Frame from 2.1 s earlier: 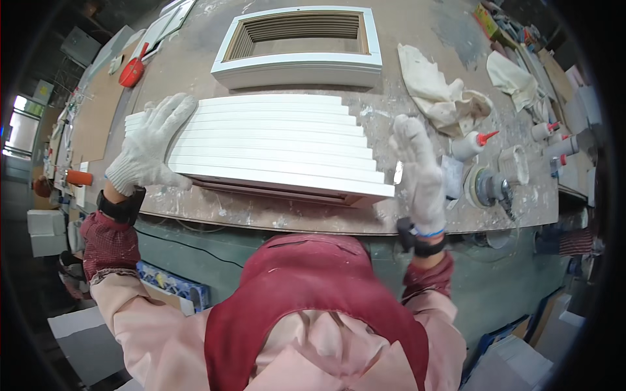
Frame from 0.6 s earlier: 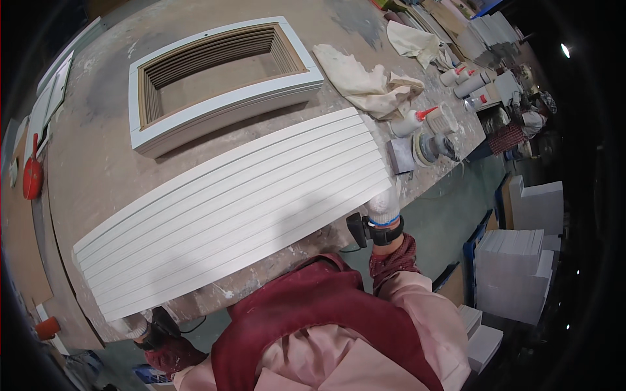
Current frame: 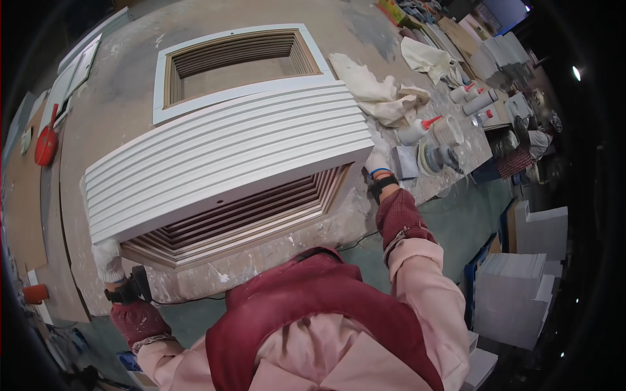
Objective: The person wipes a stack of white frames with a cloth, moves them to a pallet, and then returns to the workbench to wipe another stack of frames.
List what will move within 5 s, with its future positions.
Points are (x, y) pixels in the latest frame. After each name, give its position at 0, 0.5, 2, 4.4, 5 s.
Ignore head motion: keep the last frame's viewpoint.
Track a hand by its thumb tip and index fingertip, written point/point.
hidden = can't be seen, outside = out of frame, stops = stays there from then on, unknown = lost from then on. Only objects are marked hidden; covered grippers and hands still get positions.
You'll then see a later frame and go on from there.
stack of white frames: (230, 171) (222, 175) (230, 261) (231, 47) (238, 60)
gray sandpaper sheet: hidden (208, 136) (247, 221) (373, 162) (373, 162)
left hand: (105, 235)/(105, 218) (101, 219)/(104, 200) (148, 201)/(138, 152) (137, 49)/(144, 59) (123, 127)/(139, 124)
right hand: (355, 137)/(360, 130) (226, 176)/(215, 165) (279, 280)/(265, 260) outside/(315, 11) (367, 52)/(344, 55)

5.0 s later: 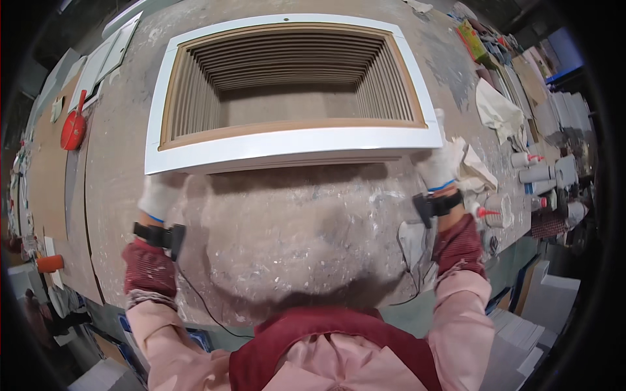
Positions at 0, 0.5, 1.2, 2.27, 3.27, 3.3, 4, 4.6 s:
left hand: (149, 149)/(169, 142) (154, 153)/(182, 144) (453, 315)/(448, 308) (470, 342)/(468, 341) outside/(443, 390) outside/(443, 390) (449, 389)/(447, 386) (453, 384)/(451, 381)
right hand: (451, 119)/(422, 108) (432, 144)/(417, 131) (425, 349)/(421, 351) (380, 371)/(378, 368) outside outside outside outside

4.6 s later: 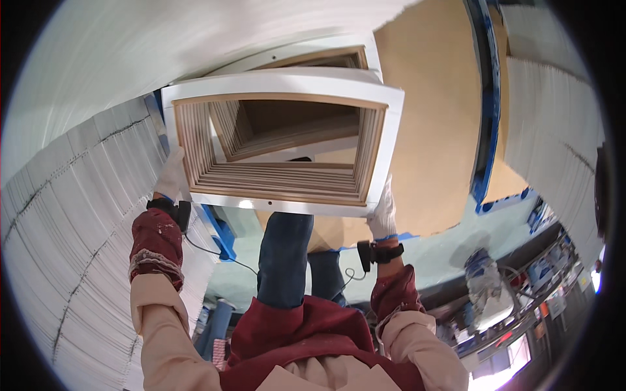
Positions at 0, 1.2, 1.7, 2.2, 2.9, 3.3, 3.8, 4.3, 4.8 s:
stack of white frames: (282, 145) (288, 146) (321, 208) (363, 331) (427, 366) (426, 385) (428, 381) (432, 390) (405, 382)
left hand: (181, 149)/(190, 144) (150, 136)/(159, 134) (167, 194)/(179, 187) (260, 347)/(252, 322) (479, 346)/(477, 340) (472, 351)/(470, 340) (470, 349)/(470, 342) (477, 365)/(478, 362) (446, 362)/(456, 359)
right hand: (383, 186)/(380, 174) (367, 189)/(379, 153) (399, 249)/(399, 224) (398, 368)/(396, 342) (382, 388)/(388, 378) outside outside outside/(377, 390) (334, 387)/(343, 382)

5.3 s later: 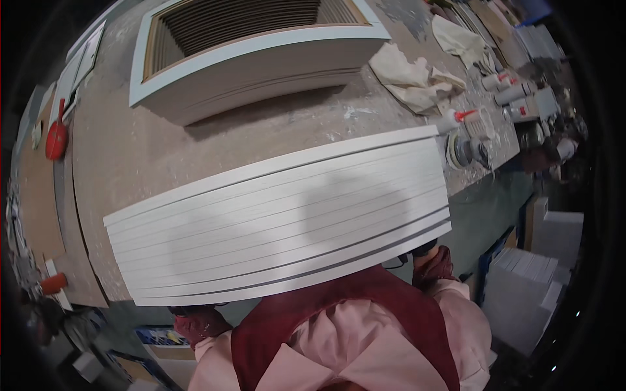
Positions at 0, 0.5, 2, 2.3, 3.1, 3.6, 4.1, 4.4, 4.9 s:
stack of white frames: (284, 223) (312, 209) (362, 217) (327, 233) (327, 232) (330, 230) (325, 231) (328, 230) (314, 233)
gray sandpaper sheet: (396, 155) (396, 155) (396, 155) (388, 147) (340, 179) (341, 162) (335, 160) (329, 160) (323, 195)
left hand: (204, 289)/(180, 259) (187, 313)/(90, 252) unknown
right hand: (414, 202)/(398, 188) (389, 178)/(371, 157) (383, 193)/(347, 159) (403, 159)/(400, 141) (386, 198)/(389, 158) (386, 186)/(358, 152) (386, 180)/(351, 146) (396, 195)/(361, 148) (395, 204)/(356, 163)

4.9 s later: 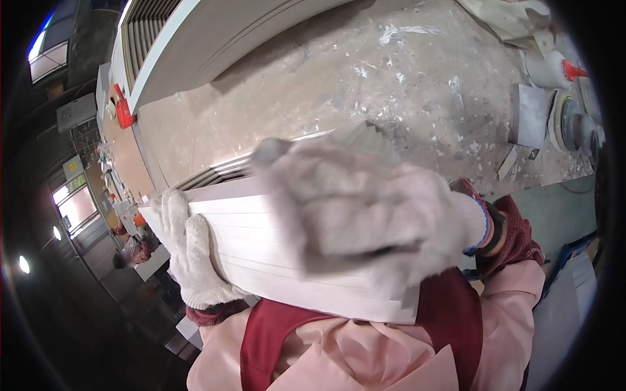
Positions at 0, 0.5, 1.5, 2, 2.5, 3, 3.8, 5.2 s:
stack of white frames: (279, 244) (298, 239) (307, 224) (300, 222) (300, 230) (287, 227) (299, 228) (306, 236)
gray sandpaper sheet: (284, 210) (328, 146) (399, 158) (408, 176) (402, 178) (361, 213) (409, 166) (371, 141)
left hand: (247, 237)/(194, 210) (258, 250)/(191, 210) (261, 247)/(189, 202) (257, 257)/(187, 206) (261, 269)/(191, 214) (258, 265)/(193, 208) (238, 257)/(178, 210) (255, 265)/(184, 208)
right hand: (356, 264)/(308, 188) (367, 220)/(328, 171) (410, 201)/(395, 163) (409, 217)/(398, 180) (406, 221)/(395, 181) (376, 291)/(352, 241) (417, 206)/(398, 176) (377, 171)/(357, 159)

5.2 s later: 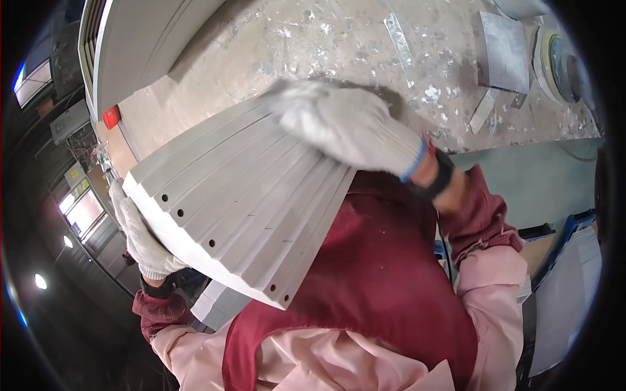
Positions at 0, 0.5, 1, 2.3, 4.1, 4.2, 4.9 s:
stack of white frames: (240, 205) (239, 206) (241, 201) (232, 216) (186, 180) (180, 184) (175, 196)
gray sandpaper sheet: (279, 100) (289, 85) (290, 81) (231, 89) (275, 103) (176, 117) hidden
left hand: (198, 237)/(125, 193) (191, 225)/(123, 190) (189, 229)/(124, 190) (181, 230)/(119, 193) (195, 230)/(122, 175) (194, 231)/(124, 177) (197, 227)/(121, 176)
right hand: (291, 131)/(279, 121) (307, 99)/(292, 90) (296, 104)/(300, 88) (256, 116)/(232, 93) (304, 163)/(283, 104) (229, 183)/(211, 101) (311, 112)/(316, 77)

